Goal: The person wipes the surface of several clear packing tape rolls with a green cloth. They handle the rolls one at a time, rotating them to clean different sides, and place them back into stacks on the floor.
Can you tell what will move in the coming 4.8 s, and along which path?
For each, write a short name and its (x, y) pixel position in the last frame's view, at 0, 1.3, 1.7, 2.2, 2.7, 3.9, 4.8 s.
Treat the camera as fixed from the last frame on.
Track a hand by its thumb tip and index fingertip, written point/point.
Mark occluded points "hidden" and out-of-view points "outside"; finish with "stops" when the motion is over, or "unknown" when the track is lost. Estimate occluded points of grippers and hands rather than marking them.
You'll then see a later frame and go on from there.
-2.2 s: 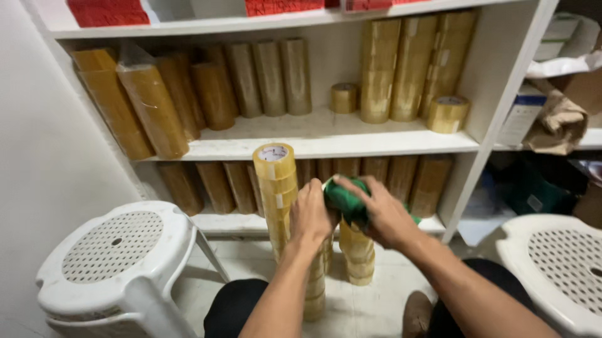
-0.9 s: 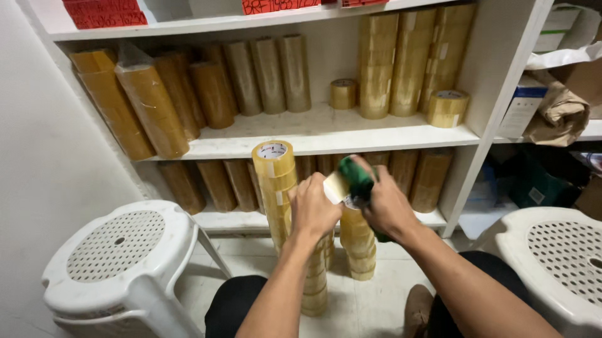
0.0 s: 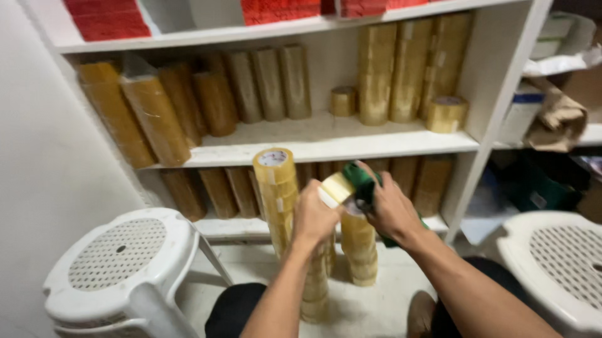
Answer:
clear packing tape roll: (336, 191) (335, 197) (336, 194) (333, 196) (324, 200) (328, 184) (317, 181)
green cloth: (363, 188) (360, 191) (361, 190) (355, 193) (341, 203) (343, 200) (344, 211)
left hand: (339, 208)/(327, 194) (341, 222)/(331, 202) (333, 210)/(326, 196) (328, 210)/(327, 197) (327, 211)/(322, 196) (306, 173)/(319, 185) (306, 168)/(306, 176)
right hand: (360, 205)/(363, 166) (357, 213)/(358, 168) (361, 213)/(360, 175) (359, 215)/(353, 169) (350, 225)/(339, 181) (345, 220)/(338, 179) (343, 225)/(338, 200)

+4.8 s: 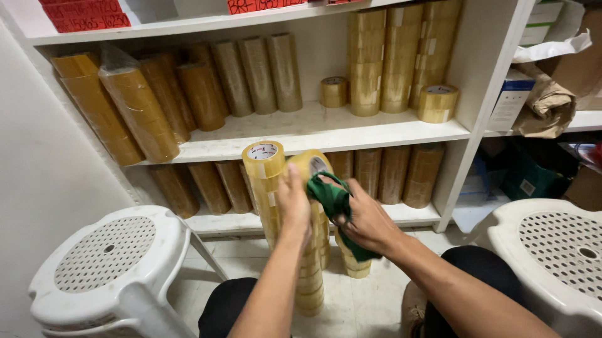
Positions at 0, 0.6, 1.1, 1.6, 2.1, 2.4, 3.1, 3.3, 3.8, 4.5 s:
clear packing tape roll: (309, 174) (322, 174) (332, 183) (302, 178) (306, 176) (326, 186) (309, 177) (311, 182) (326, 190) (320, 182)
green cloth: (336, 204) (370, 206) (361, 215) (349, 209) (354, 203) (358, 192) (359, 215) (356, 219) (358, 205) (349, 218)
left hand: (297, 161)/(297, 170) (283, 162)/(286, 175) (313, 162)/(303, 160) (280, 155)/(289, 159) (289, 149)/(300, 158) (319, 157)/(321, 165) (296, 156)/(309, 163) (295, 157)/(296, 163) (334, 173)/(321, 171) (315, 159)/(311, 159)
right hand: (336, 218)/(330, 193) (348, 165)/(356, 176) (339, 186)/(347, 180) (339, 204)/(333, 192) (350, 197)/(345, 183) (357, 183)/(347, 166) (338, 203)/(338, 196) (342, 224)/(339, 194) (354, 212)/(357, 170) (338, 214)/(336, 178)

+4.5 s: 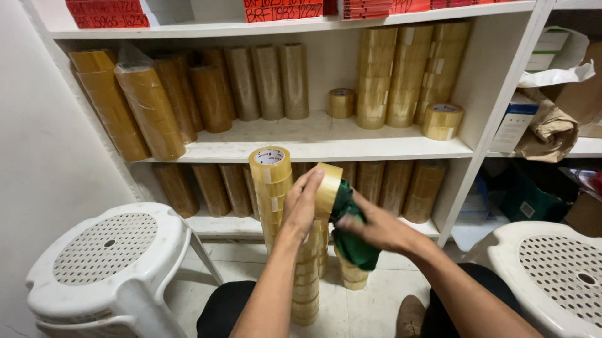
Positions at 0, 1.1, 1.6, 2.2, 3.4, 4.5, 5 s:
clear packing tape roll: (326, 191) (352, 172) (360, 173) (357, 174) stops
green cloth: (352, 228) (359, 213) (362, 205) (359, 210) stops
left hand: (323, 168)/(318, 168) (332, 158)/(350, 174) (336, 171)/(332, 177) (345, 172)/(334, 174) (327, 169)/(328, 173) (332, 163)/(355, 182) (334, 171)/(344, 175)
right hand: (341, 224)/(341, 188) (344, 219)/(348, 203) (356, 211)/(358, 195) (346, 202)/(350, 204) (350, 203)/(361, 209) (346, 203)/(353, 204) (345, 206)/(349, 205)

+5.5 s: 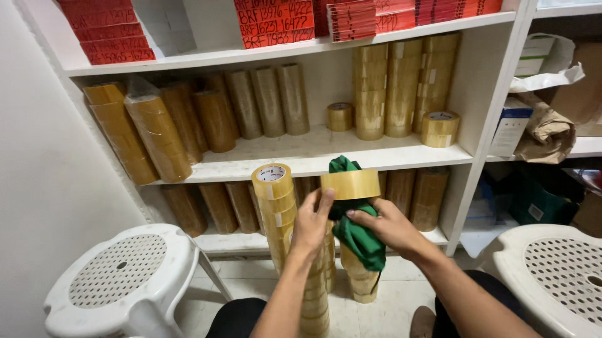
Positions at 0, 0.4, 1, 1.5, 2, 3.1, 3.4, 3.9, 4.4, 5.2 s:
clear packing tape roll: (350, 185) (353, 187) (354, 181) (352, 179) (350, 185) (284, 183) (302, 193) (299, 195) (297, 195) (328, 205)
green cloth: (357, 223) (357, 220) (359, 221) (363, 226) (358, 227) (368, 237) (344, 199) (341, 220) (340, 220) (357, 197)
left hand: (337, 189)/(330, 191) (329, 191)/(323, 195) (340, 187)/(339, 186) (321, 176)/(350, 189) (323, 172)/(346, 183) (263, 176)/(268, 181) (270, 176)/(285, 176) (276, 177)/(282, 173) (283, 175)/(287, 184) (329, 183)/(316, 189)
right hand: (341, 212)/(349, 218) (350, 214)/(361, 216) (345, 205)/(352, 214) (346, 206)/(351, 216) (343, 212)/(346, 217) (366, 252)/(364, 220) (354, 219)/(354, 180) (352, 234)/(343, 216) (347, 234)/(341, 219) (363, 214)/(361, 191)

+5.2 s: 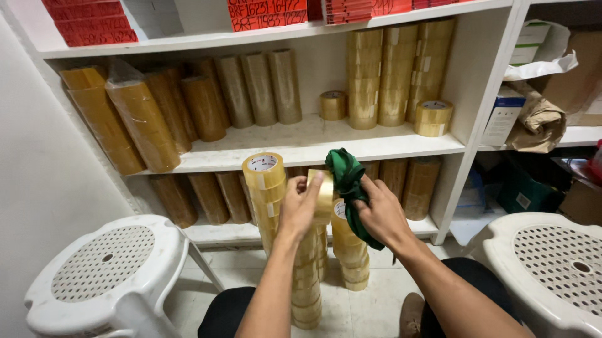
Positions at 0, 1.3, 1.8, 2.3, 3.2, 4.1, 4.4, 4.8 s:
clear packing tape roll: (321, 195) (315, 195) (321, 194) (328, 196) (337, 194) (341, 197) (337, 207) (339, 199)
green cloth: (351, 187) (342, 185) (345, 184) (350, 185) (363, 200) (372, 201) (354, 193) (361, 187)
left hand: (322, 172)/(309, 179) (324, 199)/(326, 198) (331, 193)/(328, 199) (335, 191)/(324, 208) (334, 189)/(332, 199) (353, 208)/(339, 199) (354, 227)/(332, 210) (349, 221)/(333, 199)
right hand: (357, 204)/(354, 181) (361, 208)/(350, 180) (361, 210)/(354, 184) (358, 206)/(358, 180) (350, 208)/(361, 184) (356, 205)/(369, 193) (355, 213)/(363, 184) (354, 208)/(365, 177)

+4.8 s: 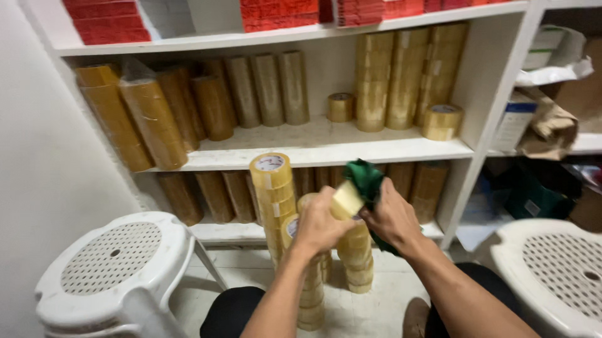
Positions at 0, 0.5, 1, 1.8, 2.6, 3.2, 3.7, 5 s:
clear packing tape roll: (346, 201) (335, 199) (330, 202) (332, 196) (347, 192) (334, 200) (331, 201) hidden
green cloth: (368, 189) (354, 184) (346, 202) (351, 203) (382, 247) (357, 188) (354, 192) (343, 202)
left hand: (356, 223)/(340, 201) (344, 217)/(335, 197) (341, 217)/(330, 201) (344, 217)/(330, 197) (354, 219)/(347, 193) (340, 215)/(326, 201) (333, 214)/(326, 200) (335, 218)/(325, 205)
right hand: (361, 210)/(372, 180) (361, 209)/(364, 177) (350, 220)/(338, 184) (357, 223)/(344, 183) (352, 217)/(349, 215) (359, 215)/(360, 183) (350, 216)/(357, 181) (353, 221)/(338, 184)

